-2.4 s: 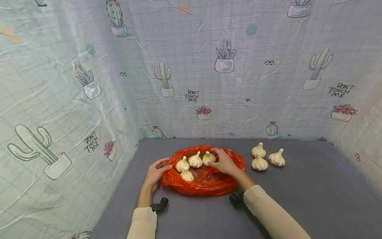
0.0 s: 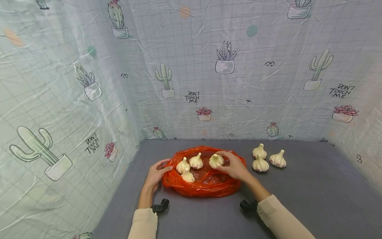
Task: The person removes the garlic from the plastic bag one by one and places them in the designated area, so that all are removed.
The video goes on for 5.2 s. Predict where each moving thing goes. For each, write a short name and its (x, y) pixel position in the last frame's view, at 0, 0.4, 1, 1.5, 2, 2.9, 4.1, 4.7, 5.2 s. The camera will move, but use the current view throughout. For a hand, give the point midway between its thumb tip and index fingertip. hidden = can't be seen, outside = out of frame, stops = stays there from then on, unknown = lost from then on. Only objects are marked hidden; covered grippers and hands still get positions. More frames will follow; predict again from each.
white garlic bulb: (216, 161) (221, 163) (231, 164) (243, 161) (257, 154) (289, 148) (297, 162) (294, 164) (294, 164)
right hand: (215, 161) (220, 163) (230, 164) (243, 161) (258, 154) (290, 147) (299, 161) (296, 163) (296, 163)

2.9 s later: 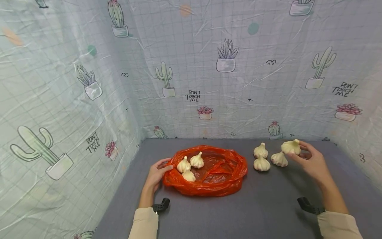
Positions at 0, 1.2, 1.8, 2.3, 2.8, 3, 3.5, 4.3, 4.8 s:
white garlic bulb: (291, 147) (298, 161) (296, 163) stops
right hand: (292, 146) (301, 160) (298, 162) (298, 162) (298, 162) (298, 161) (292, 148) (230, 166) (207, 162)

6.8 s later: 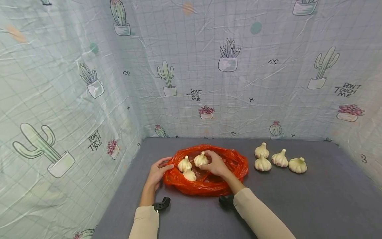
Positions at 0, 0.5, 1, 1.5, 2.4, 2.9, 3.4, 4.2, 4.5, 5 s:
white garlic bulb: (201, 161) (205, 161) (210, 162) (221, 163) (239, 168) (252, 171) (260, 173) (264, 177) stops
right hand: (199, 161) (203, 160) (209, 161) (220, 164) (238, 168) (250, 171) (260, 172) (263, 177) stops

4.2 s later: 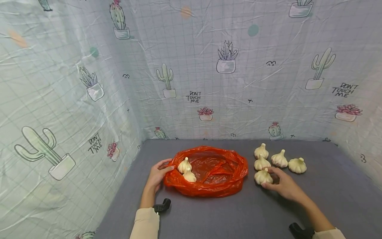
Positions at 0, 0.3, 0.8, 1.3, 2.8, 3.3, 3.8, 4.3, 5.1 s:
right hand: (262, 178) (263, 179) (264, 179) (263, 177) (198, 173) (188, 175) stops

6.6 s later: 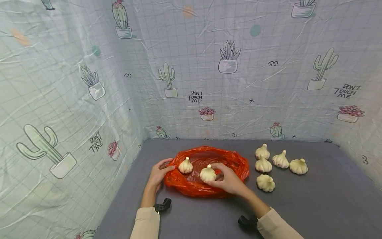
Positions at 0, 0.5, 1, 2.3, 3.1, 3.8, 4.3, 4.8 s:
white garlic bulb: (208, 175) (217, 176) (229, 175) (261, 161) (282, 159) (282, 167) (280, 171) (279, 173)
right hand: (207, 175) (217, 176) (229, 176) (263, 163) (282, 158) (284, 167) (282, 171) (281, 174)

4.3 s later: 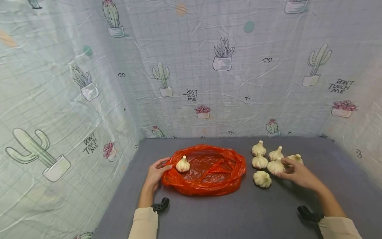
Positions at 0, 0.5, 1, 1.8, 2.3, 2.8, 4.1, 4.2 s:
right hand: (278, 168) (277, 170) (279, 170) (279, 169) (281, 163) (270, 159) (190, 164) (188, 163)

